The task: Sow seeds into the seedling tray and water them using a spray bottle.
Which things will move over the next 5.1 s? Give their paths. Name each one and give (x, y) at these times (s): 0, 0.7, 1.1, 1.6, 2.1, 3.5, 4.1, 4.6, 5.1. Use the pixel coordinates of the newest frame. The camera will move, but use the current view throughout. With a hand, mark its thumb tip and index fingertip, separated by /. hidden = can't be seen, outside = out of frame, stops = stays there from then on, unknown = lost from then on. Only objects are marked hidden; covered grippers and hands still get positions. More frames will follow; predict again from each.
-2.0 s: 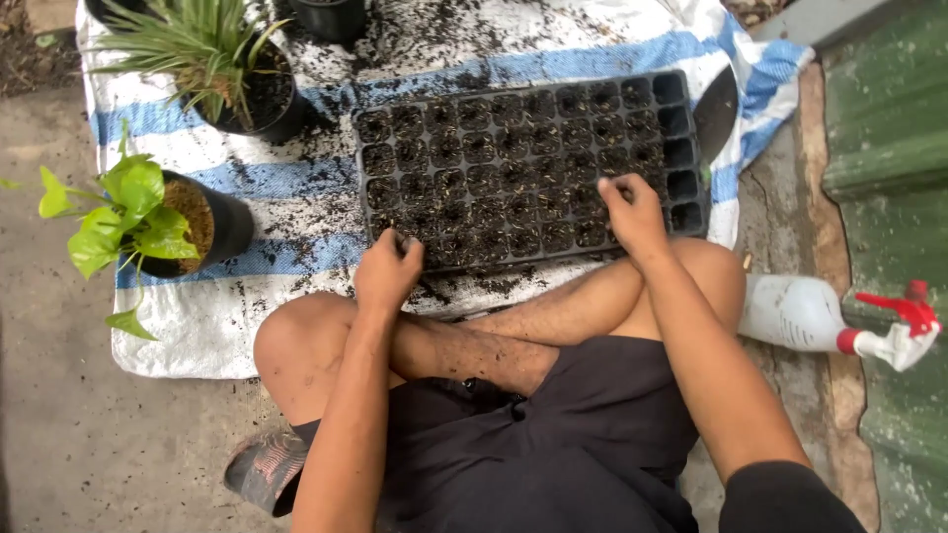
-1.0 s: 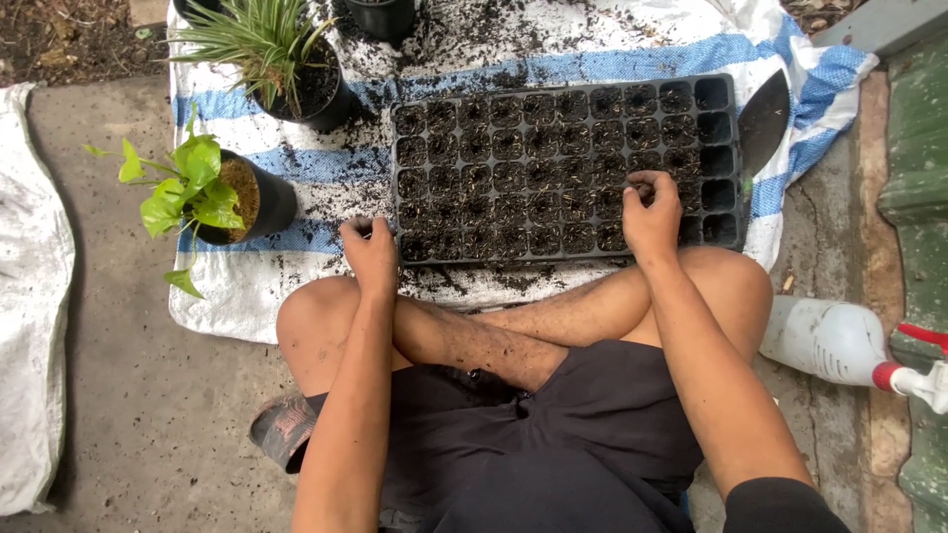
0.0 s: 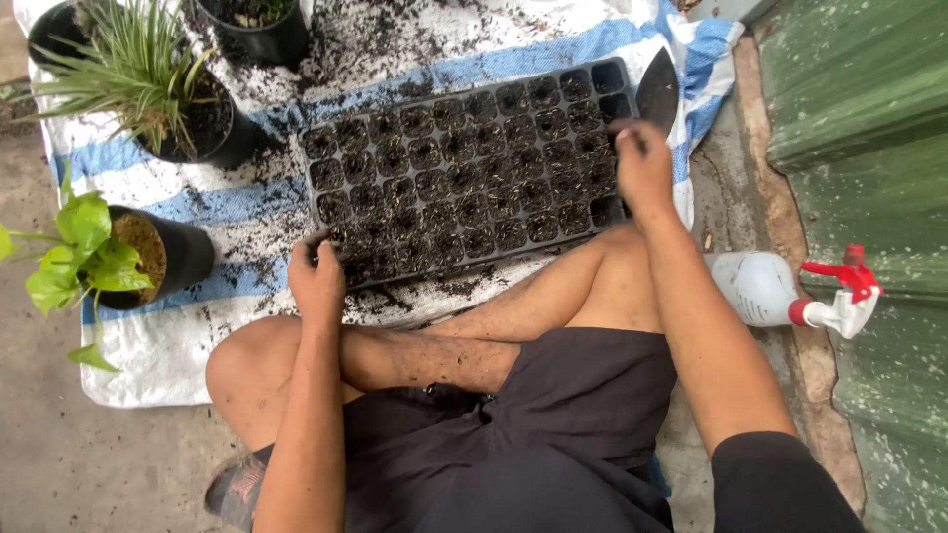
white spray bottle with red trigger: (779, 295) (779, 295) (779, 295) (779, 295) (779, 295) (673, 247) (480, 298) stops
left hand: (325, 245)/(328, 233) (324, 248)/(325, 235) (324, 241)/(330, 243) (406, 238)/(433, 212) (288, 254)/(292, 266) (321, 260)/(333, 246) (344, 253)/(351, 241) (352, 252)/(357, 240) (353, 251)/(359, 241)
right hand: (621, 131)/(611, 126) (575, 218)/(570, 225) (611, 153)/(594, 146) (407, 281)/(384, 253) (663, 225)/(681, 206) (750, 174)/(799, 110) (481, 234)/(491, 209) (488, 229)/(499, 207) (498, 224)/(502, 210)

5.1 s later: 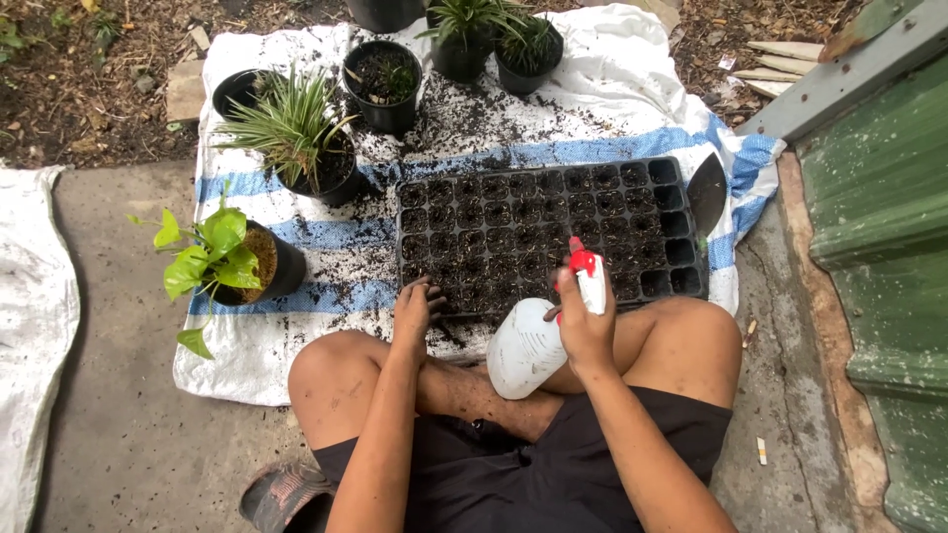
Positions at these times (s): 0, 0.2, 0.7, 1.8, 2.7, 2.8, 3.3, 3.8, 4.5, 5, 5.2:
white spray bottle with red trigger: (541, 333) (542, 332) (542, 329) (516, 353) (516, 350) (516, 350) (503, 358) (495, 363) (510, 348) (530, 318) (532, 314)
left hand: (425, 285)/(428, 278) (425, 286)/(429, 279) (425, 285)/(429, 278) (423, 286)/(427, 280) (427, 285)/(425, 286) (424, 287)/(427, 288) (378, 284)/(401, 275) (374, 287)/(398, 274) stops
right hand: (567, 269)/(570, 260) (571, 267)/(575, 268) (578, 263)/(580, 261) (489, 309)/(495, 306) (480, 297)/(495, 298) (477, 303)/(489, 291) (453, 322)/(457, 310) (437, 328)/(440, 312) (462, 294)/(472, 287) (524, 244)/(534, 253) (518, 246)/(530, 238)

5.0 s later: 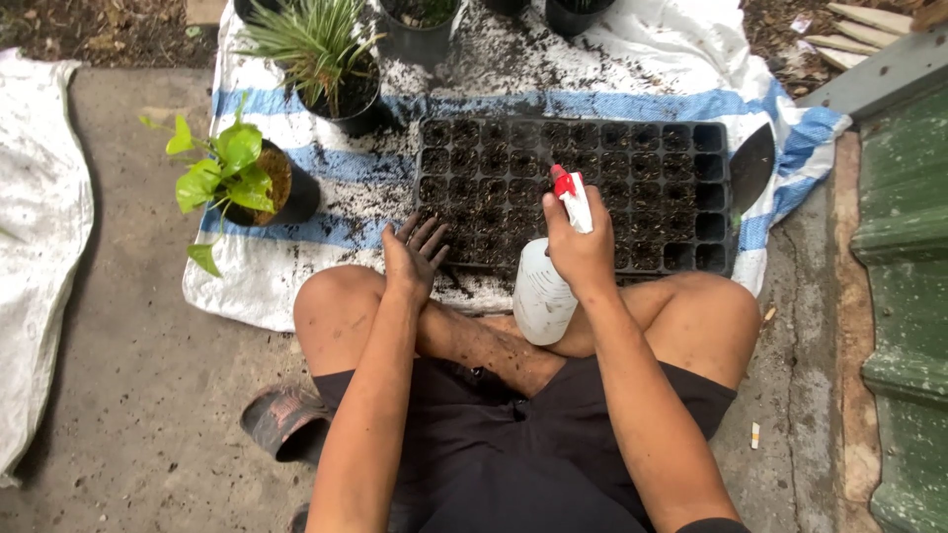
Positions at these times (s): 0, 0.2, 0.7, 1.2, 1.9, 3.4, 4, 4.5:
white spray bottle with red trigger: (547, 274) (549, 270) (561, 269) (578, 270) (570, 275) (582, 286) (648, 372) (632, 389)
right hand: (552, 194)/(561, 206) (546, 196)/(559, 190) (568, 196)/(578, 187) (620, 196)/(636, 183) (617, 208)/(628, 194) (650, 228)/(653, 222) (769, 294)/(739, 275) (764, 305)/(710, 299)

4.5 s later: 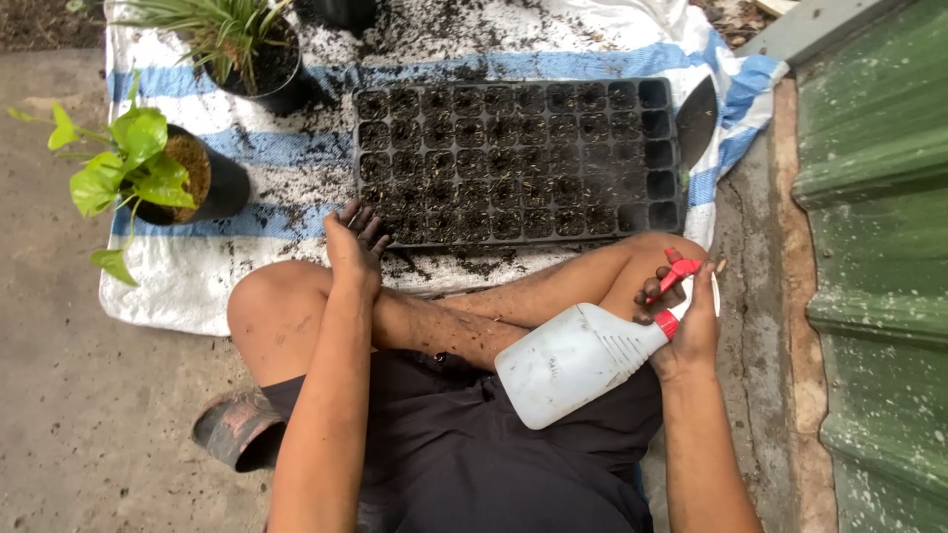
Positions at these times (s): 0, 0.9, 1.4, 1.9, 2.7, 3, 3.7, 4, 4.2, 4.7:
white spray bottle with red trigger: (595, 355) (540, 356) (523, 352) (518, 351) (536, 358) (532, 359) (527, 348) (528, 357) stops
left hand: (330, 213)/(356, 200) (329, 211)/(356, 201) (322, 209)/(347, 199) (321, 209)/(345, 201) (322, 211)/(350, 199) (325, 206)/(351, 196) (417, 170)/(454, 164) (425, 169)/(458, 164) (414, 156)/(455, 149) (406, 161)/(446, 154)
right hand: (715, 260)/(665, 258) (606, 246)/(568, 262) (568, 238)/(540, 229) (553, 235)/(529, 233) (612, 268)/(584, 266) (603, 270)/(576, 271) (549, 270)/(534, 269) (557, 291)/(540, 293) (546, 296)/(531, 296) (545, 293)/(528, 287)

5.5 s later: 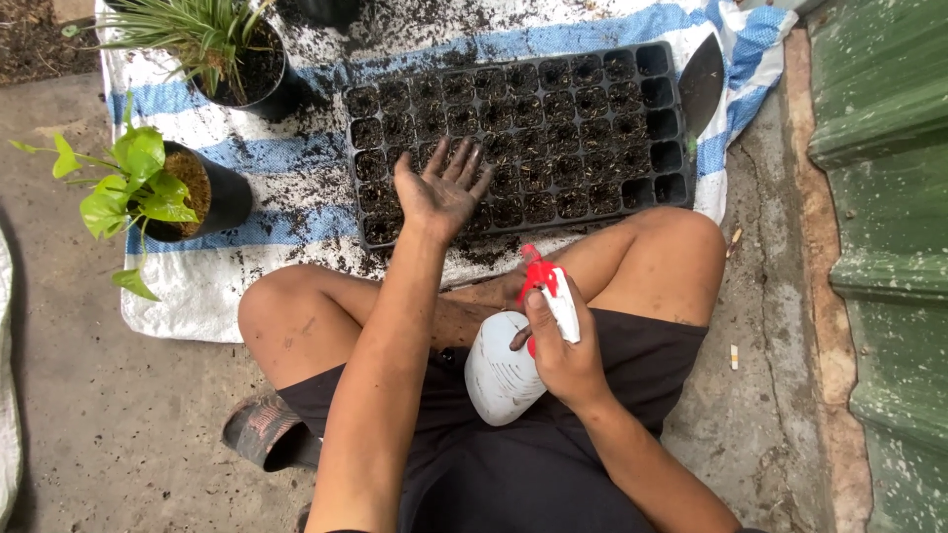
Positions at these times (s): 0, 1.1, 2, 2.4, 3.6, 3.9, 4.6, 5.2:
white spray bottle with red trigger: (512, 355) (556, 362) (565, 364) (559, 362) (508, 363) (500, 363) (483, 366) (529, 358)
left hand: (402, 152)/(445, 140) (478, 138)/(522, 127) (486, 134)/(534, 125) (480, 132)/(528, 123) (394, 142)/(440, 124) (345, 147)/(398, 122) (326, 154)/(376, 128) (436, 142)/(492, 126)
right hand: (535, 290)/(520, 290) (598, 331)/(588, 291) (607, 345)/(589, 308) (596, 341)/(579, 317) (525, 347)/(525, 299) (507, 344)/(505, 334) (472, 359)/(470, 305) (559, 335)/(561, 296)

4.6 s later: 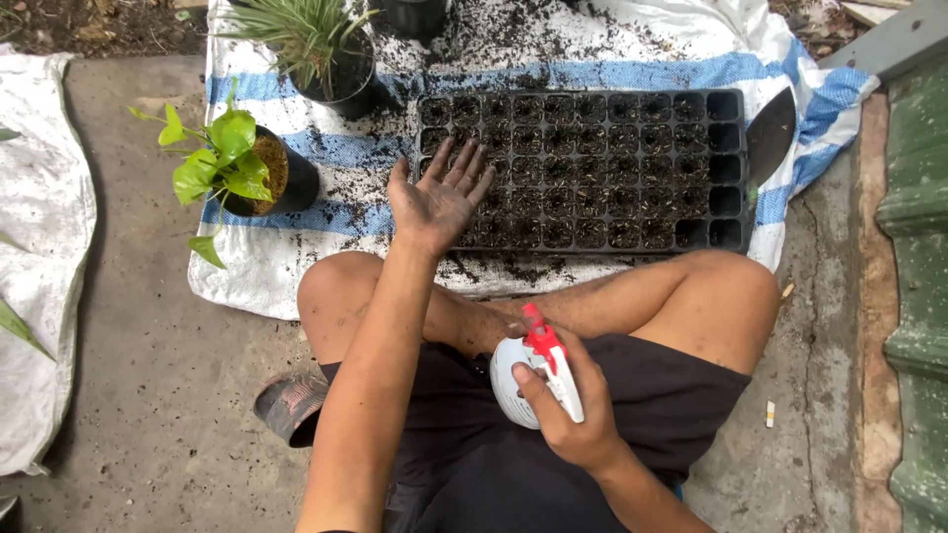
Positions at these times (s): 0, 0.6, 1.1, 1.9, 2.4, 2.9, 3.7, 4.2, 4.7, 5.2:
white spray bottle with red trigger: (529, 379) (572, 379) (592, 377) (589, 374) (578, 365) (542, 358) (541, 359) (577, 365) (600, 370) (598, 361)
left hand: (403, 156)/(451, 138) (507, 159)/(561, 151) (563, 170)/(615, 171) (571, 159)/(620, 163) (534, 161)/(590, 157) (422, 177)/(472, 151) (440, 166)/(496, 147) (531, 149)/(594, 146) (569, 160)/(628, 163) (559, 159)/(613, 162)
right hand: (519, 371)/(523, 318) (607, 361)/(611, 323) (638, 358)/(625, 341) (628, 352)/(623, 331) (605, 334)/(601, 343) (546, 322)/(546, 321) (541, 338)/(541, 317) (601, 334)/(595, 332) (650, 342)/(636, 344) (652, 330)/(636, 337)

